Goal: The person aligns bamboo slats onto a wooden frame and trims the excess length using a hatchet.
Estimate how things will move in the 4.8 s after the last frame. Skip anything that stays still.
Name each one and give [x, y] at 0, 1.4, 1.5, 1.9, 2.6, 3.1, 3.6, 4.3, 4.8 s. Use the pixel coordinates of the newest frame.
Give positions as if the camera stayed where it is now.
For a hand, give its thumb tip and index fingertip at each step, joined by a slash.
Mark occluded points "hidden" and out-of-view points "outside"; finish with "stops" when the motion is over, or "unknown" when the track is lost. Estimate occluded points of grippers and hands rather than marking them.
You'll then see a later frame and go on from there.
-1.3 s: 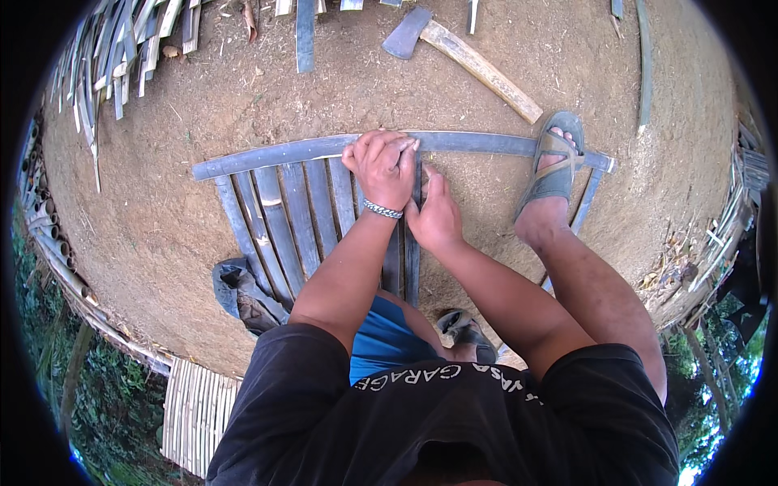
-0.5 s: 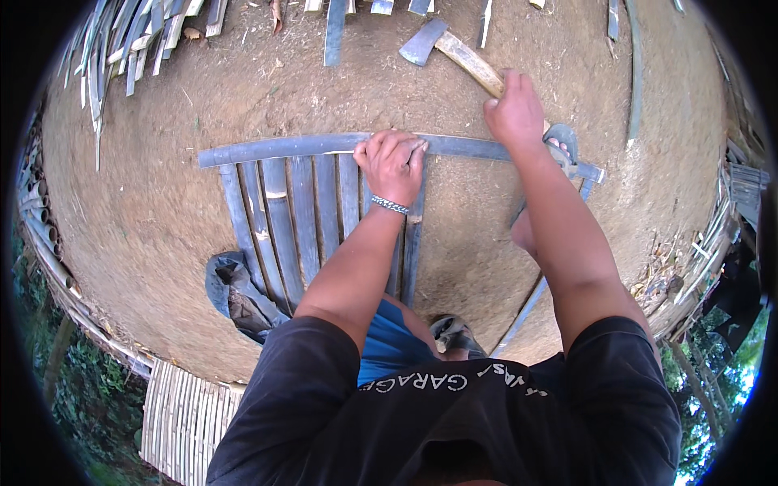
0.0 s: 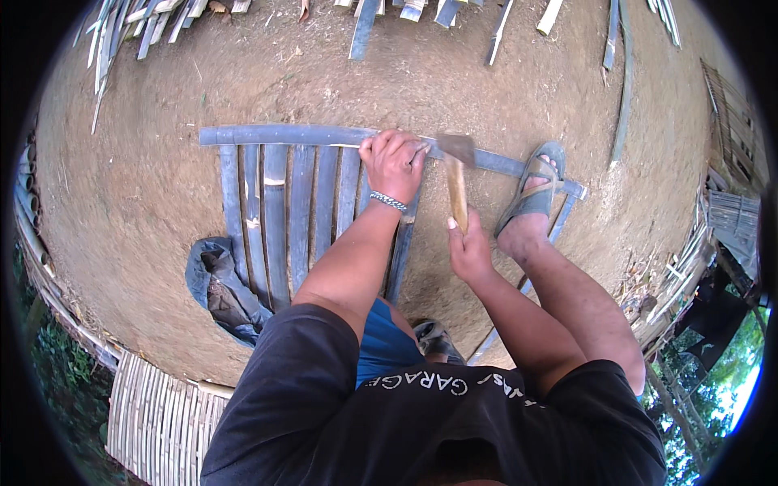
hatchet with wooden handle: [457, 185] [464, 177] [459, 178] [476, 199] [478, 204] [451, 201] [447, 193] [445, 187] [466, 207]
left hand: [422, 149]/[421, 148] [415, 203]/[403, 144] stops
right hand: [450, 223]/[459, 202] [451, 209]/[461, 192] [449, 211]/[459, 194] [450, 223]/[459, 199] [462, 223]/[469, 203] [457, 219]/[466, 204] [458, 220]/[465, 205] [464, 220]/[467, 213] [469, 231]/[472, 225]

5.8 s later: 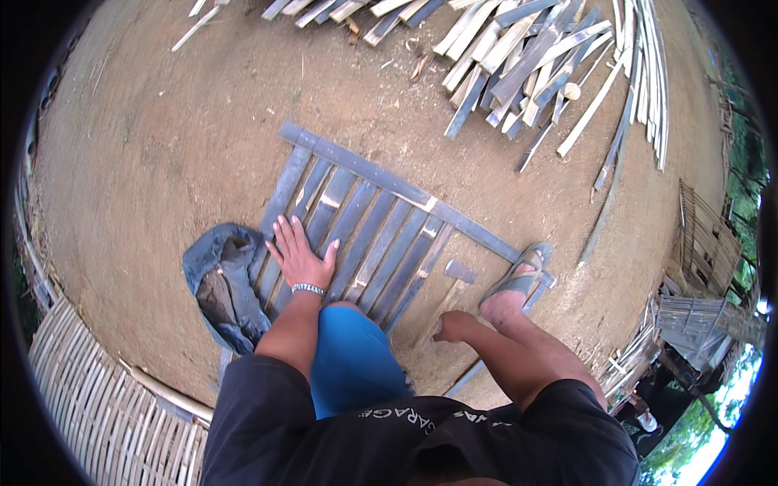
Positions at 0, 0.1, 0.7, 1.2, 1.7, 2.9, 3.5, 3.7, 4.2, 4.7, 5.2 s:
short bamboo offcut: hidden hidden hidden [517, 20] [532, 26] stops
right hand: [434, 337]/[445, 326] [430, 317]/[439, 310] [469, 56]/[483, 46] [495, 63]/[508, 50] [533, 85]/[539, 65] [493, 110]/[503, 85] [450, 92]/[471, 67] [441, 74]/[458, 46] [452, 63]/[461, 43] [411, 37]/[429, 27] [415, 19]/[407, 22]

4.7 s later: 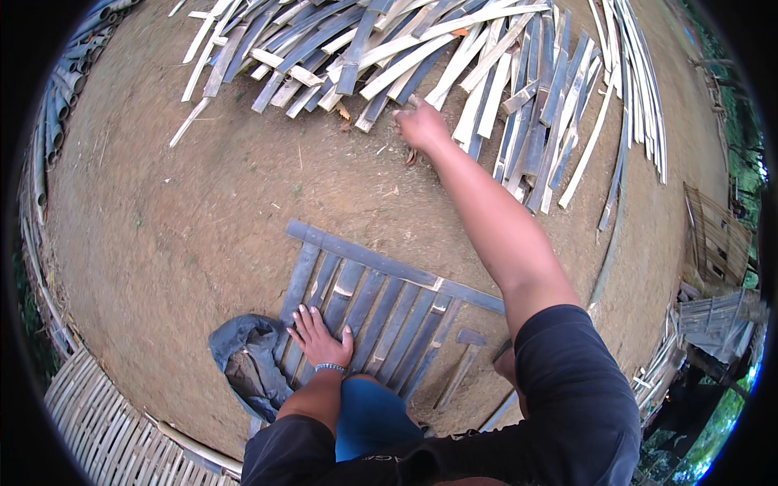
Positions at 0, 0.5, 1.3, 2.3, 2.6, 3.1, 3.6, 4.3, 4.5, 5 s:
bunch of pale bamboo slats: hidden hidden hidden hidden hidden [451, 56] [486, 58] [556, 74] [570, 71] [538, 66]
right hand: [403, 112]/[419, 96] [403, 91]/[397, 95] [439, 123]/[428, 130] [370, 217]/[380, 196] [329, 129]/[322, 103] [408, 137]/[408, 126] [459, 143]/[459, 134] [581, 171]/[577, 159] [593, 174]/[590, 162] [478, 133]/[496, 113]

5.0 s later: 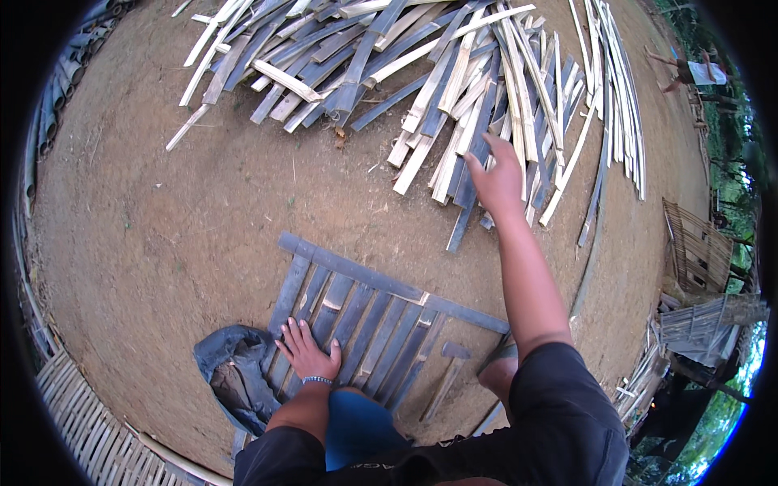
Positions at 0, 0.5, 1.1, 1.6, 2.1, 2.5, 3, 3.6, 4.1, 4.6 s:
long dark bamboo slat with pale node marks: hidden hidden hidden hidden hidden [416, 173] [418, 232] [424, 297] [388, 317] [342, 384]
dark gray bamboo slat: hidden [481, 66] [492, 119] [494, 137] [493, 121] [493, 121] [493, 121] hidden hidden hidden
right hand: [469, 155]/[487, 135] [471, 112]/[481, 107] [489, 185]/[479, 177] [484, 220]/[491, 205] [426, 131]/[433, 129] [398, 212]/[396, 209] [403, 369]/[408, 365] [446, 427]/[439, 420] [403, 438]/[400, 431] [390, 405]/[366, 402]

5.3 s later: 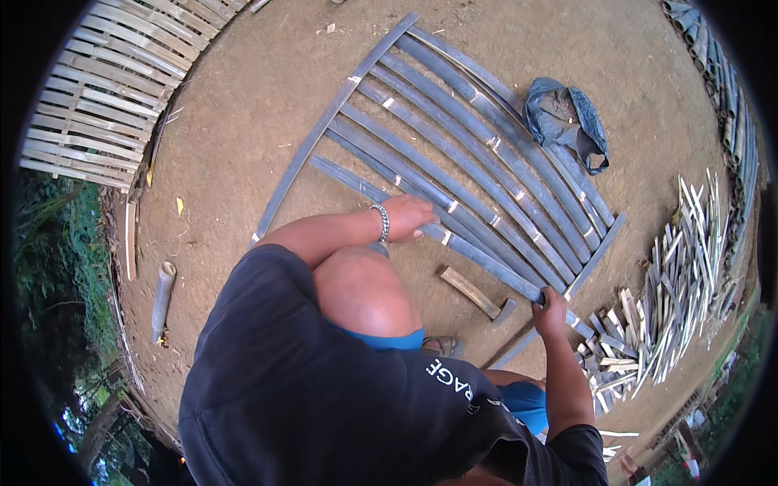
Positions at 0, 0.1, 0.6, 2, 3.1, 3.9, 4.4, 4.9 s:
long dark bamboo slat with pale node marks: [444, 236] [450, 248] [432, 244] [457, 98] [456, 256] [431, 229] [441, 234] [439, 235]
left hand: [419, 236]/[434, 220] [415, 235]/[429, 220] [370, 207]/[380, 194] [455, 190]/[454, 183] [363, 199]/[384, 191] [367, 190]/[375, 177] [380, 197]/[395, 189] [347, 186]/[362, 171]
right hand: [536, 303]/[542, 296] [534, 314]/[541, 309] [491, 299]/[498, 288] [459, 216]/[500, 182] [499, 302]/[507, 287] [506, 302]/[516, 292] [514, 306]/[522, 295] [509, 299]/[511, 293]

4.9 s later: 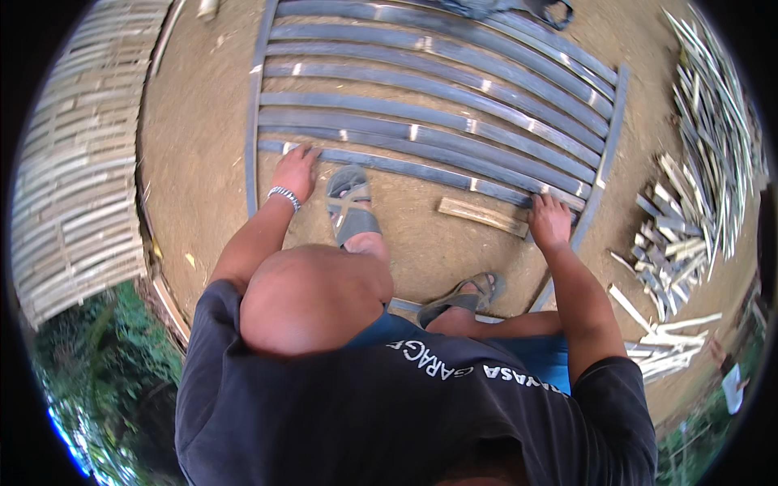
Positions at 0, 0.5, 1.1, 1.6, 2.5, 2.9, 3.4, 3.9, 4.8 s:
hatchet with wooden handle: [486, 217] [486, 217] [486, 217] [486, 217] [486, 217] [486, 217] [486, 217] [486, 217] [481, 235]
long dark bamboo slat with pale node marks: [419, 171] [467, 182] [468, 183] [453, 182] [458, 185] [530, 204] stops
left hand: [305, 173]/[311, 150] [318, 158]/[327, 139] [419, 187]/[436, 171] [404, 180]/[415, 166] [411, 180]/[416, 164] [471, 169]/[480, 157] [510, 192]/[533, 147] [513, 196]/[531, 149] [457, 241]/[479, 228]
right hand: [533, 207]/[533, 200] [540, 205]/[559, 196] [565, 214]/[580, 221] [562, 213]/[574, 220] [584, 222]/[592, 229] [579, 224]/[591, 230] stops

